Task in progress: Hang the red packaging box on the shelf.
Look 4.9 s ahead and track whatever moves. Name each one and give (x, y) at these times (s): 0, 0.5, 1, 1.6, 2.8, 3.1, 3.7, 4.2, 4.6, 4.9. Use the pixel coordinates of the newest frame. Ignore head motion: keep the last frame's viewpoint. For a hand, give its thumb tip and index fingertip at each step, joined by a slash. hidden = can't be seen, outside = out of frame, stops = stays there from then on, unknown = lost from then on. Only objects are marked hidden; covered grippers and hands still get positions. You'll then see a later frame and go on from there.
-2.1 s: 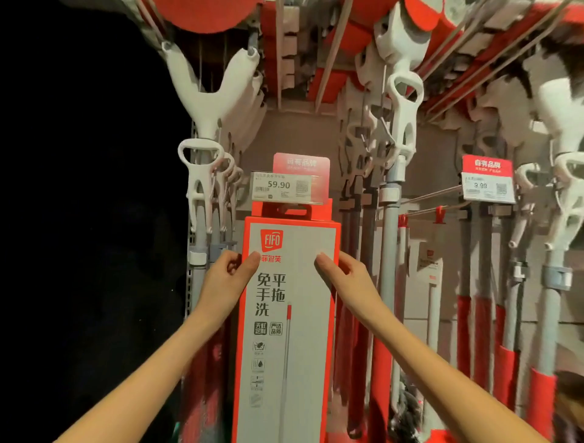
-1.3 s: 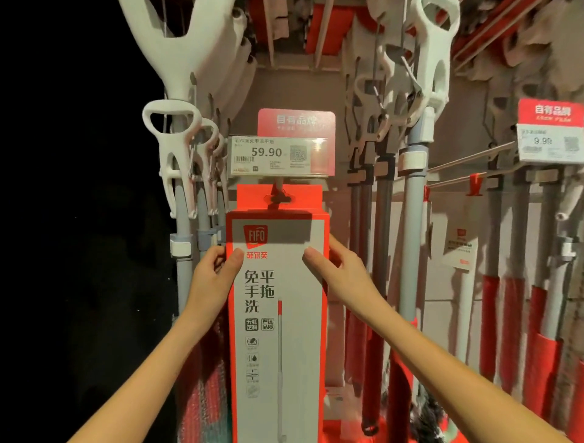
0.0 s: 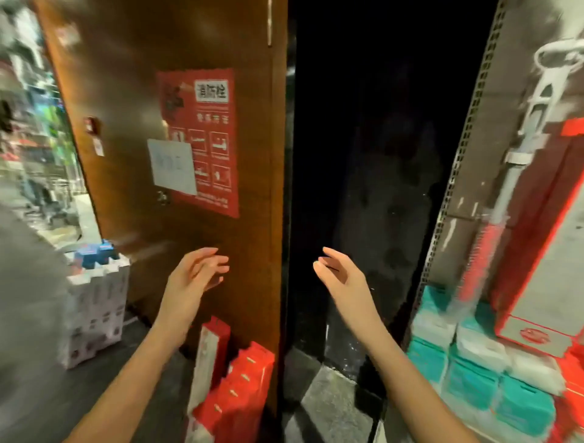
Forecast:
red and white mop box: (208, 361) (208, 361) (208, 361) (208, 361) (216, 349) (209, 323) (184, 218) (195, 244) (279, 342) (472, 353)
left hand: (215, 259)/(220, 250) (42, 248)/(51, 242) (96, 232)/(104, 230) (165, 267)/(172, 266) (211, 349)/(217, 341) (203, 319)/(211, 314) (195, 199)/(206, 196) (211, 195)/(241, 197) (334, 274)/(361, 270) (491, 285)/(531, 293)
right hand: (313, 263)/(318, 246) (166, 256)/(162, 230) (162, 245)/(166, 228) (191, 291)/(202, 283) (216, 344)/(232, 342) (210, 319)/(228, 319) (203, 202)/(226, 203) (216, 208)/(253, 210) (328, 285)/(377, 269) (560, 325)/outside

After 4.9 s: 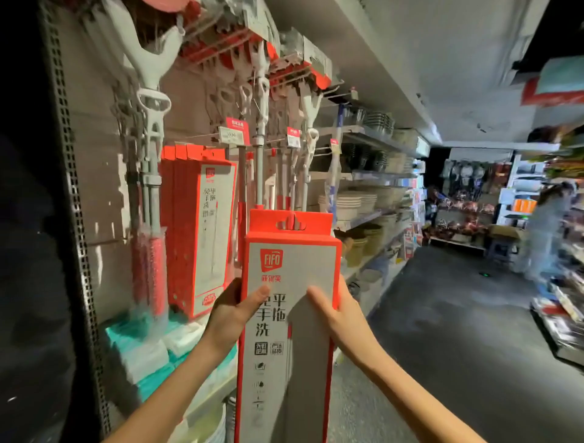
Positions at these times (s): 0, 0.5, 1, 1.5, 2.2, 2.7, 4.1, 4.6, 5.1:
red and white mop box: (287, 335) (268, 237) (258, 207) (247, 207) (251, 221) (230, 183) stops
left hand: (273, 287)/(272, 279) (252, 225)/(244, 223) (240, 185)/(227, 183) (226, 184)/(214, 184) (215, 198)/(200, 199) (236, 305)/(233, 298) unknown
right hand: (306, 285)/(313, 259) (267, 225)/(269, 213) (243, 185)/(241, 175) (238, 184)/(233, 173) (250, 204)/(248, 193) (268, 275)/(257, 265) unknown

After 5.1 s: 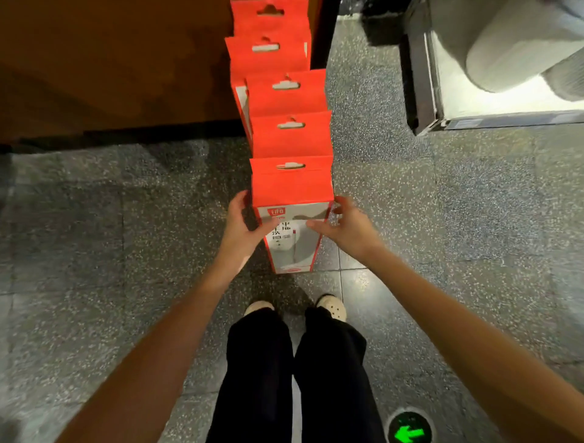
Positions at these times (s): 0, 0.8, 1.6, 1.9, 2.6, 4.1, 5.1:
red and white mop box: (292, 216) (318, 192) hidden hidden hidden hidden hidden
left hand: (279, 223)/(252, 198) (301, 215)/(271, 164) unknown
right hand: (306, 222)/(329, 201) (361, 199)/(372, 165) unknown

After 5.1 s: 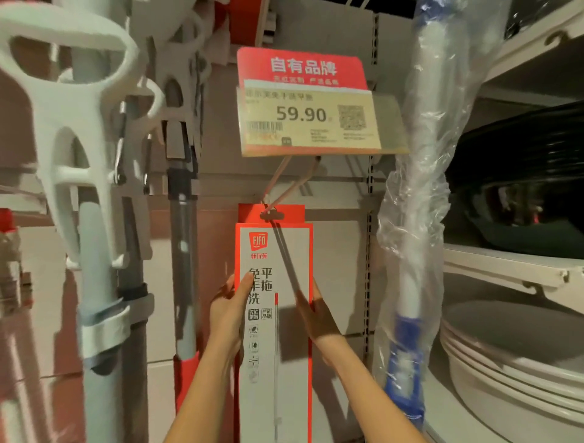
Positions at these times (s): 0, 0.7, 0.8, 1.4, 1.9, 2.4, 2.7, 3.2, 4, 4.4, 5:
red and white mop box: (274, 327) (251, 355) stops
left hand: (254, 278)/(253, 278) (243, 442)/(228, 387) outside unknown
right hand: (295, 290)/(305, 270) outside/(314, 428) outside unknown

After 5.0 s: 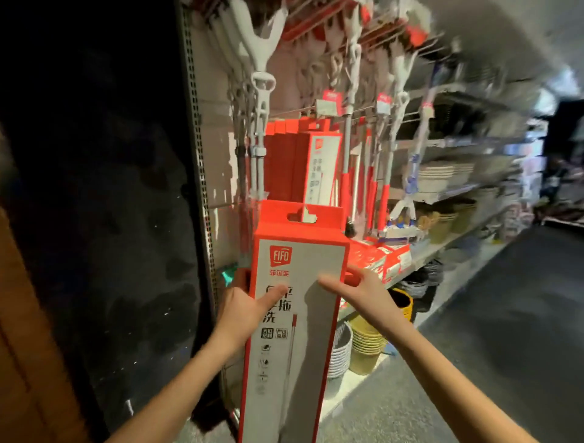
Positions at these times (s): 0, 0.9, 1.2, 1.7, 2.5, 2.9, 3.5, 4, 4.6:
red and white mop box: (292, 327) (462, 202) (448, 186) (419, 168) (393, 163) (381, 167) (376, 171) (411, 168) hidden
left hand: (290, 286)/(279, 287) (457, 183)/(447, 186) (454, 170)/(436, 174) (420, 151)/(409, 153) (393, 144)/(383, 149) (385, 149)/(372, 154) (372, 153)/(364, 156) (413, 170)/(402, 164) (461, 233)/(449, 226)
right hand: (318, 280)/(319, 270) (484, 193)/(480, 189) (463, 183)/(459, 179) (429, 162)/(424, 158) (398, 154)/(394, 156) (385, 158)/(379, 157) (385, 158)/(379, 156) (417, 174)/(410, 169) (437, 227)/(421, 219)

